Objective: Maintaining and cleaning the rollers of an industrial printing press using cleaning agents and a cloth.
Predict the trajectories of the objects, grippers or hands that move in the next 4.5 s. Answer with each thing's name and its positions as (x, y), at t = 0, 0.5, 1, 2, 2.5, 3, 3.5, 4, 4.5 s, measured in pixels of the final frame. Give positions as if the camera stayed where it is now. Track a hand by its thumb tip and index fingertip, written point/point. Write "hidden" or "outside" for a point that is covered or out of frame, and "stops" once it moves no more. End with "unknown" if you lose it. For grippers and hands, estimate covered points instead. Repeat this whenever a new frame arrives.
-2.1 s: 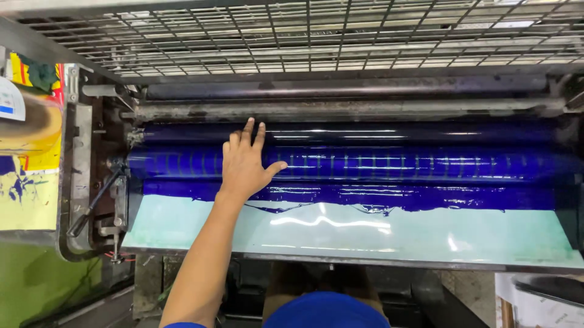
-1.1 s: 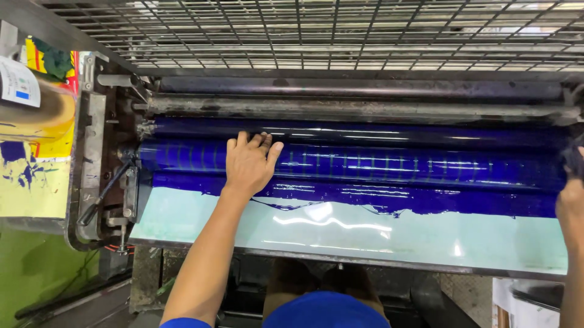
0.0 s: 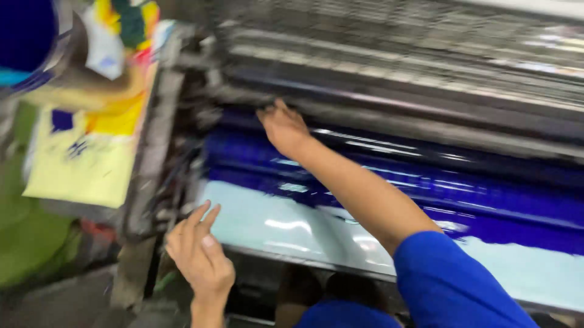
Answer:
dark cleaning cloth: (268, 108) outside outside (482, 149) (240, 96) (370, 180) (174, 185) hidden hidden
left hand: (214, 227)/(222, 201) (348, 144)/(342, 131) (345, 141)/(333, 131) (285, 171)/(283, 148) (177, 246)/(184, 221) (365, 221)/(355, 198) (192, 216)/(195, 209) (272, 61)/(267, 55) (244, 205)/(230, 202)
right hand: (280, 118)/(274, 113) outside outside (483, 160)/(468, 147) (250, 106)/(240, 101) (386, 179)/(374, 164) (438, 241)/(438, 212) outside outside

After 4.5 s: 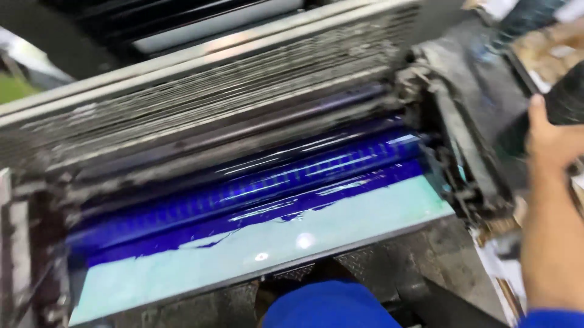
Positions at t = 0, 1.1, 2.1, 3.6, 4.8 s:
plastic bottle with blue cap: (555, 108) (210, 170) (299, 145) hidden (349, 311)
left hand: (149, 285)/(139, 288) outside outside (171, 282)/(139, 272) (200, 284)/(188, 265)
right hand: (533, 111)/(575, 105) (229, 188)/(212, 151) (311, 162)/(278, 133) unknown

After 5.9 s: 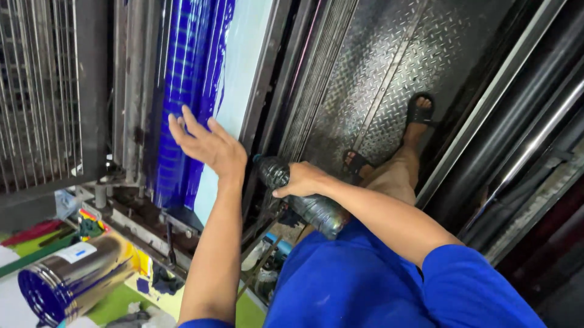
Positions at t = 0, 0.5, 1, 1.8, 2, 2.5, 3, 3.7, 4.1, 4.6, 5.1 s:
plastic bottle with blue cap: (299, 195) (304, 223) (316, 158) (352, 61) (339, 102) (307, 202) (295, 208) (379, 169) (385, 169) (392, 164) (394, 165)
right hand: (277, 196)/(282, 180) (279, 234)/(289, 210) (293, 162)/(305, 152) (325, 49)/(336, 45) (313, 94)/(323, 89) (286, 208)/(292, 189) (298, 229)/(284, 197) (375, 186)/(391, 159) (380, 184)/(400, 159) (383, 179)/(407, 157) (384, 181)/(408, 159)

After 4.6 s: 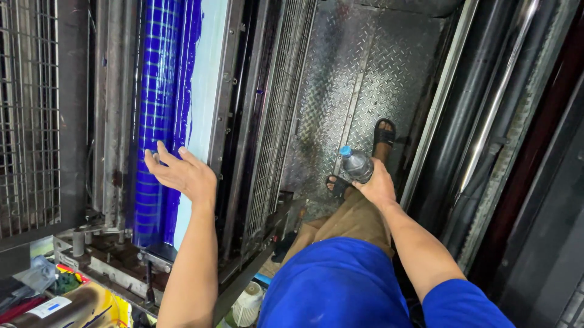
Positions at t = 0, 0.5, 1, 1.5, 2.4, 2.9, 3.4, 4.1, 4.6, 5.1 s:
plastic bottle with blue cap: (359, 167) (361, 167) (362, 167) (359, 167) (356, 164) (321, 147) (283, 204) (276, 188) (289, 148) (294, 112)
right hand: (353, 182)/(371, 158) (355, 184)/(372, 160) (356, 184)/(373, 161) (353, 183)/(370, 159) (351, 180)/(368, 156) (315, 169)/(332, 138) (279, 227)/(269, 196) (267, 206)/(270, 180) (272, 158)/(289, 127) (274, 120)/(296, 108)

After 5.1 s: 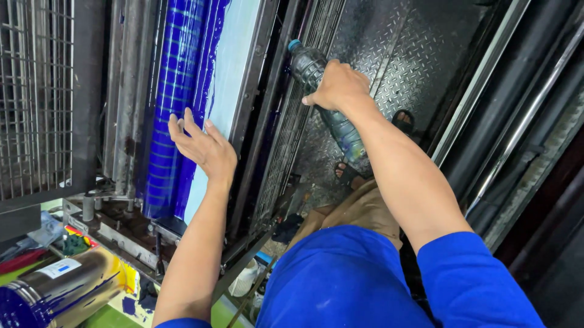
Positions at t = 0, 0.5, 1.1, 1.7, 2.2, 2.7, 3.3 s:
plastic bottle with blue cap: (327, 98) (335, 85) (318, 142) (307, 178) (305, 183) (314, 183) (408, 119)
right hand: (305, 105)/(329, 94) (310, 85)/(340, 71) (307, 154)/(319, 133) (292, 187)/(303, 167) (296, 201)/(300, 176) (314, 201)/(303, 173) (386, 136)/(418, 114)

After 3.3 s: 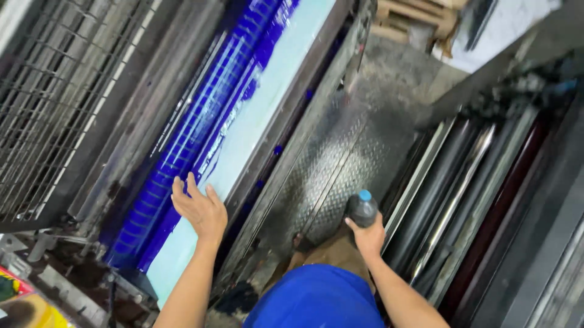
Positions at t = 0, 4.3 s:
left hand: (210, 187)/(188, 176) outside

